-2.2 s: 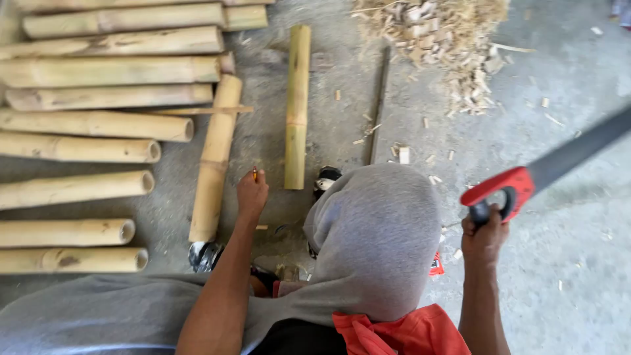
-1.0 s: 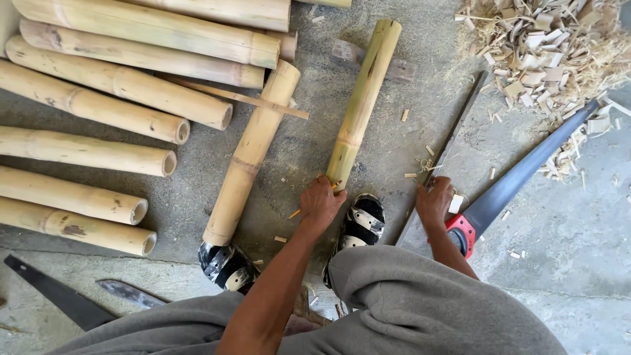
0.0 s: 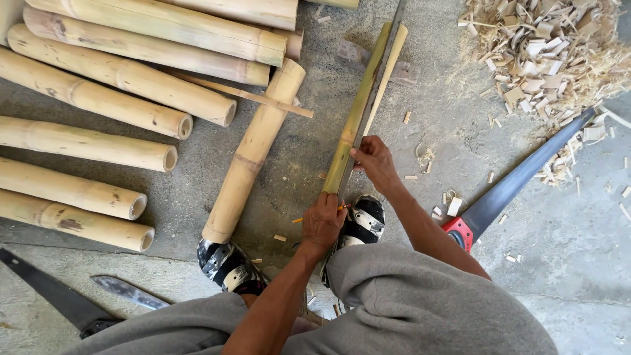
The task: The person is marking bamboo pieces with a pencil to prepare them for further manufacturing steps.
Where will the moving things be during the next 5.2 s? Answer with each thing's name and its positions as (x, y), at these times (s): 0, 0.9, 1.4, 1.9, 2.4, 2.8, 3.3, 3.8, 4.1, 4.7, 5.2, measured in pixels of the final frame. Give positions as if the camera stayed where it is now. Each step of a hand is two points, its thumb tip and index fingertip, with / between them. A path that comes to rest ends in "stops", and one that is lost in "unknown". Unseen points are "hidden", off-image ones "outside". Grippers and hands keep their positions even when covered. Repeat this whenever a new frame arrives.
yellow pencil: (317, 214) (316, 215) (313, 227) (315, 229) (313, 232) (320, 211) (330, 180) (334, 205) (313, 225) (341, 184) (375, 120)
greenish bamboo tube: (361, 110) (361, 109) (363, 113) (363, 117) (363, 116) (373, 129) stops
long metal straightedge: (370, 108) (368, 117) (369, 121) (370, 124) (370, 126) (367, 136) (368, 138) (371, 140) (370, 144) (377, 138) (382, 137)
left hand: (345, 207)/(335, 204) (342, 206)/(330, 204) (337, 220)/(327, 217) (336, 220)/(328, 219) (338, 221)/(329, 217) (287, 191)/(288, 195) (342, 171)/(341, 169) (341, 201)/(338, 201) (321, 222)/(319, 220) (350, 178)/(350, 174) (378, 123)/(379, 120)
right hand: (352, 151)/(357, 144) (354, 150)/(361, 143) (361, 142)/(370, 129) (361, 145)/(373, 126) (362, 146)/(374, 127) (362, 148)/(374, 130) (362, 149)/(373, 131) (365, 150)/(377, 132) (362, 152)/(374, 133) (361, 161)/(374, 142) (361, 169)/(374, 149)

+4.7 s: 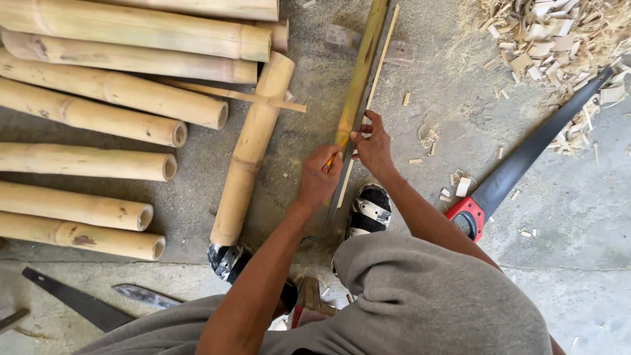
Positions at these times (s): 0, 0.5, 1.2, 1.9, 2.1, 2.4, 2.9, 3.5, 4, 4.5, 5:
yellow pencil: (330, 161) (359, 88) (374, 24) (388, 28) (387, 32) (364, 83) (332, 165) (321, 206) (352, 106) (386, 25) (280, 227)
long metal straightedge: (362, 108) (369, 101) (381, 95) (383, 96) (386, 98) (382, 96) (379, 94) (377, 99) (381, 83) (383, 77) (361, 105)
left hand: (339, 154)/(338, 150) (362, 91)/(363, 88) (378, 28)/(381, 29) (392, 29)/(394, 28) (391, 32)/(393, 35) (375, 81)/(373, 88) (342, 160)/(342, 159) (327, 205)/(328, 200) (356, 109)/(356, 112) (393, 19)/(393, 21) (299, 237)/(297, 240)
right hand: (353, 133)/(365, 112) (353, 142)/(365, 119) (353, 143)/(363, 119) (360, 141)/(371, 118) (361, 141)/(373, 118) (360, 134)/(370, 111) (358, 126)/(370, 101) (357, 122)/(370, 97) (358, 122)/(368, 97) (360, 122)/(371, 98) (348, 122)/(363, 98)

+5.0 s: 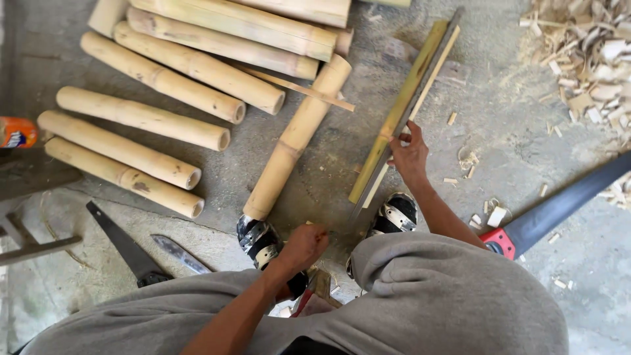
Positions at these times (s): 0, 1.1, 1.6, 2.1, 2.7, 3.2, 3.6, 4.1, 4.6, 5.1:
yellow pencil: (310, 224) outside (193, 352) (176, 309) (146, 235) (165, 220) (126, 213) (126, 180) (230, 209) (240, 200)
greenish bamboo tube: (398, 113) (398, 113) (367, 127) (388, 121) (211, 132) (137, 187) (91, 192) (100, 171) (97, 183) (97, 183)
long metal straightedge: (405, 118) (46, 209) (174, 284) (114, 285) (148, 306) stops
tan bamboo tube: (297, 138) (297, 138) (297, 138) (297, 138) (297, 138) (297, 138) (297, 138) (322, 151) (299, 154) (302, 151)
left hand: (325, 237)/(323, 239) (64, 291)/(68, 291) (212, 331)/(214, 339) (188, 352)/(200, 337) (181, 239)/(170, 225) (189, 203)/(180, 200) (148, 184)/(137, 195) (169, 175)/(144, 173) (264, 231)/(244, 213) (272, 233)/(256, 209)

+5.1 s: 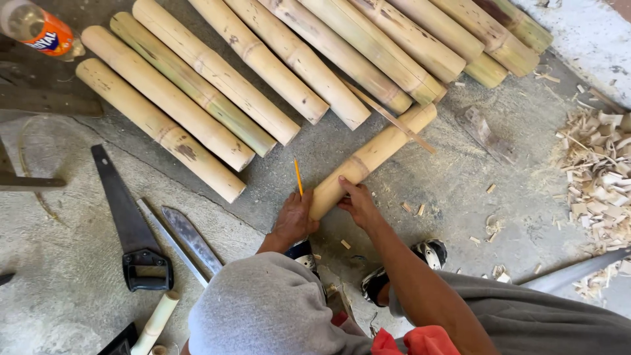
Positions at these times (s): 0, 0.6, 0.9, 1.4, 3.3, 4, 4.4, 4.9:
yellow pencil: (299, 178) (296, 185) (272, 203) (175, 176) hidden (463, 212) (532, 219) (24, 258)
tan bamboo tube: (370, 160) (375, 176) (323, 213) (169, 139) (181, 85) stops
red tape measure: hidden hidden hidden hidden outside (566, 316) (606, 286) (92, 256)
left hand: (315, 222)/(311, 193) (320, 233)/(313, 205) (292, 256)/(279, 226) (231, 163)/(202, 163) (226, 147)/(208, 107) (515, 329)/(487, 234) outside (120, 249)/(99, 247)
right hand: (342, 177)/(340, 181) (346, 176)/(348, 174) (293, 215)/(297, 211) (303, 229)/(313, 218) outside (572, 311)/(547, 305) outside (466, 261)/(468, 248)

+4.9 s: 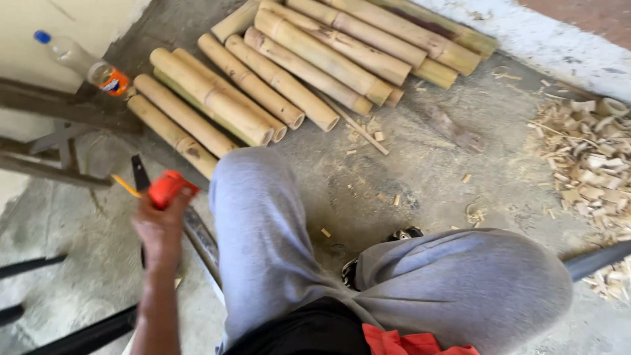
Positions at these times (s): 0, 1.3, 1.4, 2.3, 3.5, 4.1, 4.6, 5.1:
red-handled hand saw: (596, 261) (429, 170) (405, 158) (150, 150) (176, 203) (192, 234) (197, 224) (217, 211)
yellow pencil: (127, 186) (169, 125) (140, 110) (166, 236) (171, 264) (181, 282) (173, 275) (194, 243)
thin bamboo strip: (355, 125) (355, 125) (355, 125) (355, 125) (377, 137) (263, 134) (256, 155) (251, 150)
red tape measure: (170, 189) (227, 249) stops
left hand: (187, 190)/(172, 191) (224, 162)/(216, 135) (197, 154)/(201, 100) (184, 221)/(195, 241) (189, 244)/(202, 261) (194, 269)/(206, 284) (199, 258)/(205, 263) (224, 234)/(217, 238)

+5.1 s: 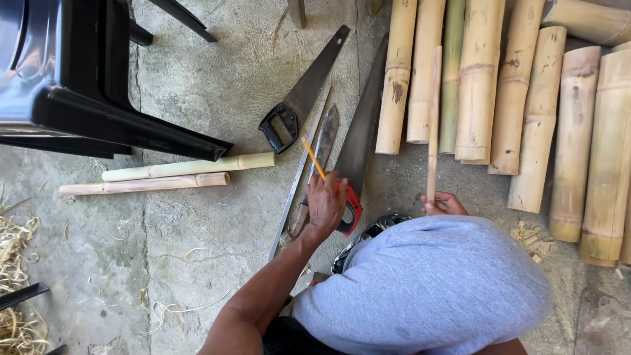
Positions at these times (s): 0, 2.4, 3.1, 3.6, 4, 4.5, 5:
red-handled hand saw: (357, 153) (407, 175) stops
yellow pencil: (314, 159) hidden outside outside outside outside outside
thin bamboo strip: (434, 128) hidden (338, 118) (338, 118) (338, 118) (338, 118) hidden
thick pale bamboo tube: (609, 158) (609, 158) (609, 158) (609, 158) (609, 158) outside (546, 95)
left hand: (343, 178)/(333, 174) (527, 114)/(495, 134) outside unknown

